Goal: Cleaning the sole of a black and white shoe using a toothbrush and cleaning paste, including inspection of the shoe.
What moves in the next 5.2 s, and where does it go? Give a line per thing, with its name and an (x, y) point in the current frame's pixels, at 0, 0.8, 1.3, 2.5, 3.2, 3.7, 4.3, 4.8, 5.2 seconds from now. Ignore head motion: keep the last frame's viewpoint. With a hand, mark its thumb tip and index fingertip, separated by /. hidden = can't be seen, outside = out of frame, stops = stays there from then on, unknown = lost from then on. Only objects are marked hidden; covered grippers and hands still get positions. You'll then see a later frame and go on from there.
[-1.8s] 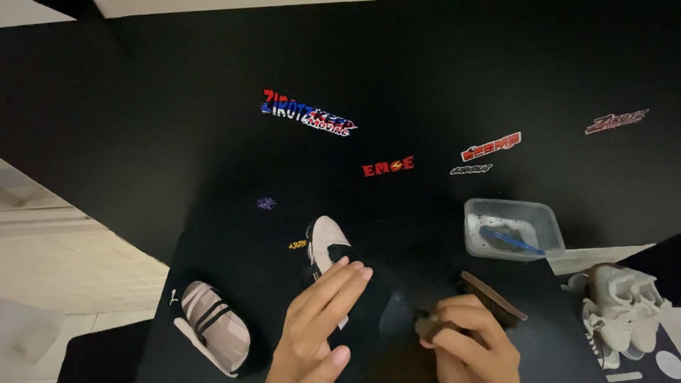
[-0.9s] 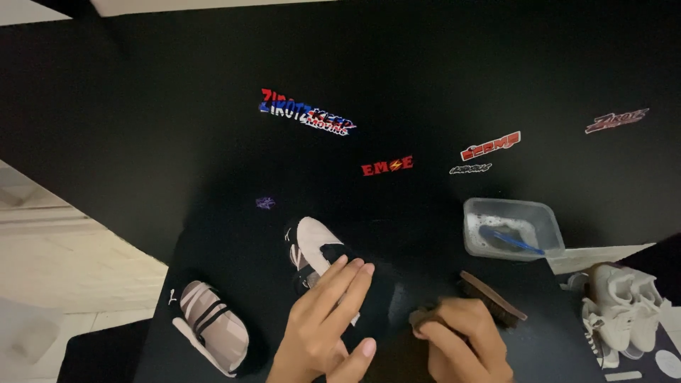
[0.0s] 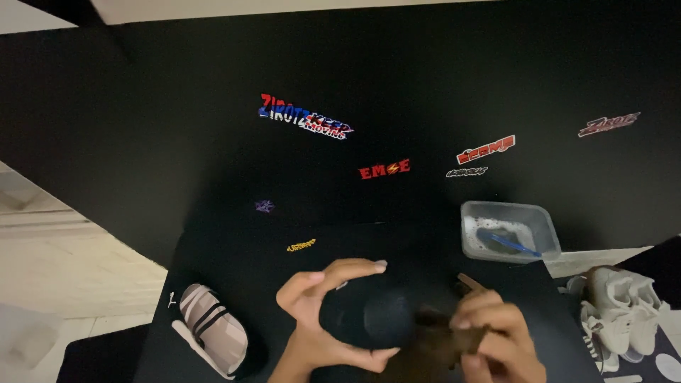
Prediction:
black and white strapped shoe: (364, 312) (359, 316) (371, 314) (378, 310) (373, 326) (372, 309) (372, 305) (373, 309) (367, 308)
brown cloth: (438, 343) (417, 341) (416, 346) (425, 323) (438, 334) (437, 333) (434, 332) (429, 331) (422, 324)
left hand: (401, 347)/(323, 269) (395, 355)/(315, 277) (400, 354)/(341, 261) (364, 324)/(362, 225) (414, 361)/(381, 292) (372, 313)/(377, 292) (370, 307)/(374, 296) (407, 337)/(374, 273) (388, 321)/(366, 259)
right hand: (469, 350)/(458, 342) (422, 331)/(418, 336) (423, 350)/(414, 345) (435, 300)/(428, 286) (446, 353)/(438, 342) (434, 350)/(446, 336) (441, 341)/(431, 334) (442, 311)/(433, 312) (436, 291)/(428, 286)

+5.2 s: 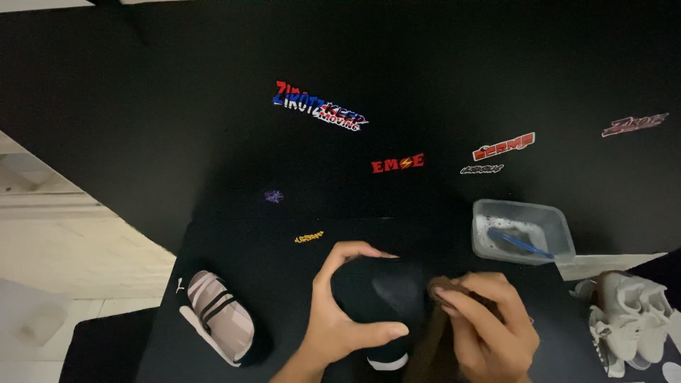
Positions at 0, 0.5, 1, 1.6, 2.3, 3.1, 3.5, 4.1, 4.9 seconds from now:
black and white strapped shoe: (381, 306) (377, 302) (378, 309) (365, 307) (348, 291) (379, 285) (378, 281) (361, 272) (401, 266)
brown cloth: (435, 324) (430, 328) (425, 335) (405, 340) (413, 341) (404, 347) stops
left hand: (404, 321)/(381, 256) (385, 310)/(375, 246) (391, 316)/(382, 253) (374, 289)/(364, 240) (334, 269)/(333, 223) (335, 287)/(338, 208) (374, 275)/(336, 226) (279, 275)/(247, 246) (386, 294)/(300, 232)
right hand: (450, 291)/(442, 286) (448, 301)/(443, 292) (443, 327)/(432, 327) (406, 354)/(399, 338) (443, 329)/(409, 327) (383, 342)/(413, 251) (385, 328)/(410, 250) (458, 275)/(446, 236) (520, 270)/(507, 244)

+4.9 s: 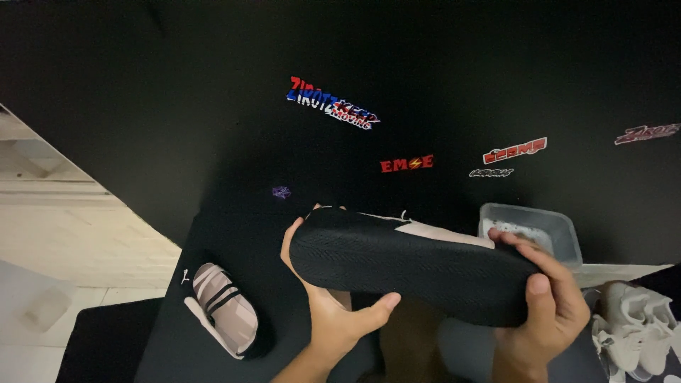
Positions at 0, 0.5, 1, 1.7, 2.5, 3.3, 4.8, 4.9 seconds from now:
black and white strapped shoe: (410, 266) (424, 283) (434, 270) (430, 268) (449, 269) (444, 270) stops
left hand: (394, 294)/(309, 229) (388, 329)/(335, 253) (389, 315)/(326, 288) (330, 340)/(341, 313) (408, 317)/(353, 293) (401, 321)/(350, 296) (359, 317)/(364, 309) (419, 321)/(363, 301)
right hand: (532, 275)/(518, 248) (546, 277)/(535, 255) (425, 365)/(424, 353) (406, 363)/(427, 344) (453, 356)/(446, 342) (443, 355)/(428, 356) (439, 319)/(440, 324) (434, 328)/(444, 341)

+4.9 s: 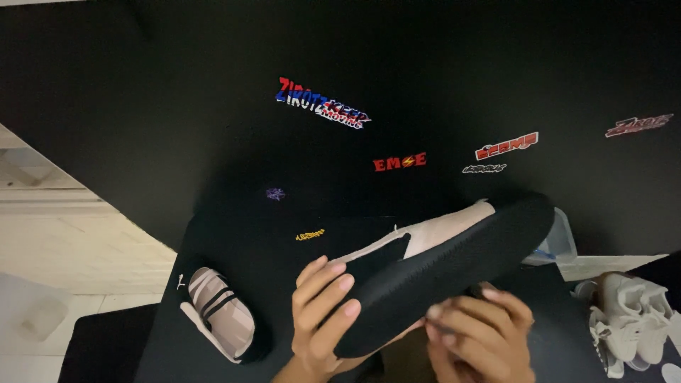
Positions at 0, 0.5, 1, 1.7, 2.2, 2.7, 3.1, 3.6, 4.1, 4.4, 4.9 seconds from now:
black and white strapped shoe: (434, 271) (439, 273) (438, 271) (436, 271) (444, 273) (447, 273) (442, 273) (449, 273) (456, 277) (451, 273) (442, 271)
left hand: (413, 321)/(356, 302) (414, 327)/(348, 294) (415, 319)/(351, 299) (417, 319)/(359, 300) (426, 322)/(360, 291) (422, 324)/(351, 279) (418, 325)/(353, 287) (427, 324)/(362, 284) (430, 330)/(362, 280) (427, 323)/(363, 283) (422, 316)/(362, 285)
right hand: (430, 326)/(439, 340) (446, 317)/(448, 324) (448, 316)/(438, 328) (435, 312)/(437, 319) (446, 333)/(481, 350) (448, 324)/(451, 336) (444, 312)/(451, 330) (435, 339)/(460, 342) (447, 319)/(458, 330) (444, 313)/(454, 323) (440, 308)/(450, 325)

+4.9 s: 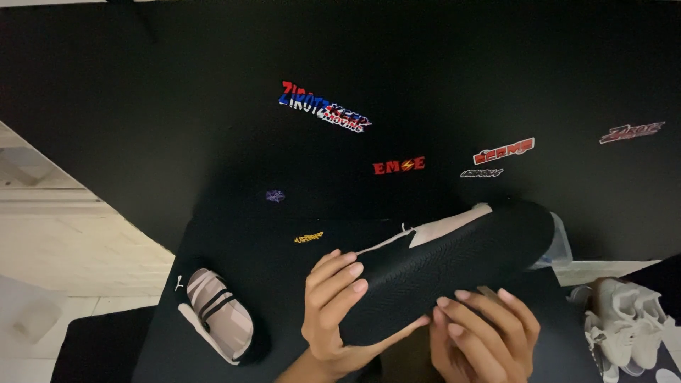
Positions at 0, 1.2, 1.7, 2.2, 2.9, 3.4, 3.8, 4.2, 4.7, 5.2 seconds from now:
black and white strapped shoe: (442, 271) (463, 282) (458, 275) (463, 271) (475, 262) (463, 260) (405, 261) (399, 264) (389, 271) (385, 255)
left hand: (421, 316)/(363, 284) (433, 335)/(362, 281) (411, 318)/(358, 254) (403, 290)/(376, 238) (420, 295)/(399, 237) (426, 289)/(439, 266) (373, 246)/(413, 240) (373, 264)/(412, 255) (378, 278)/(423, 267) (368, 240)/(418, 226)
right hand: (439, 308)/(449, 325) (616, 315)/(619, 291) (589, 284)/(598, 254) (547, 297)/(597, 269) (610, 274)/(569, 236) (512, 277)/(493, 190) (415, 318)/(442, 226) (471, 302)/(462, 262) (470, 298)/(458, 267) (439, 312)/(454, 241)

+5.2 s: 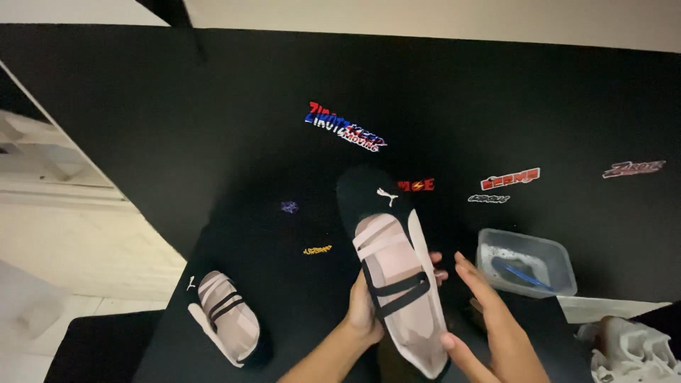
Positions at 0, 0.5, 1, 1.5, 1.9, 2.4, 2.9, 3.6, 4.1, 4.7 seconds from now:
black and white strapped shoe: (392, 271) (385, 272) (385, 274) (389, 274) (395, 286) (393, 287) (401, 278) (411, 276) (411, 279) (405, 270)
left hand: (376, 255)/(424, 246) (358, 253)/(404, 233) (352, 264)/(395, 245) (345, 273)/(397, 255) (347, 284)/(433, 260) (344, 276)/(435, 261) (383, 289)/(385, 260) (416, 320)/(363, 224) (407, 312)/(366, 223) (404, 293)/(353, 219)
right hand: (441, 330)/(458, 262) (433, 361)/(437, 313) (429, 367)/(426, 326) outside/(398, 346) outside/(389, 318) outside/(383, 321) (425, 338)/(408, 317) (452, 326)/(435, 316) (456, 321)/(431, 302) (451, 309)/(439, 294)

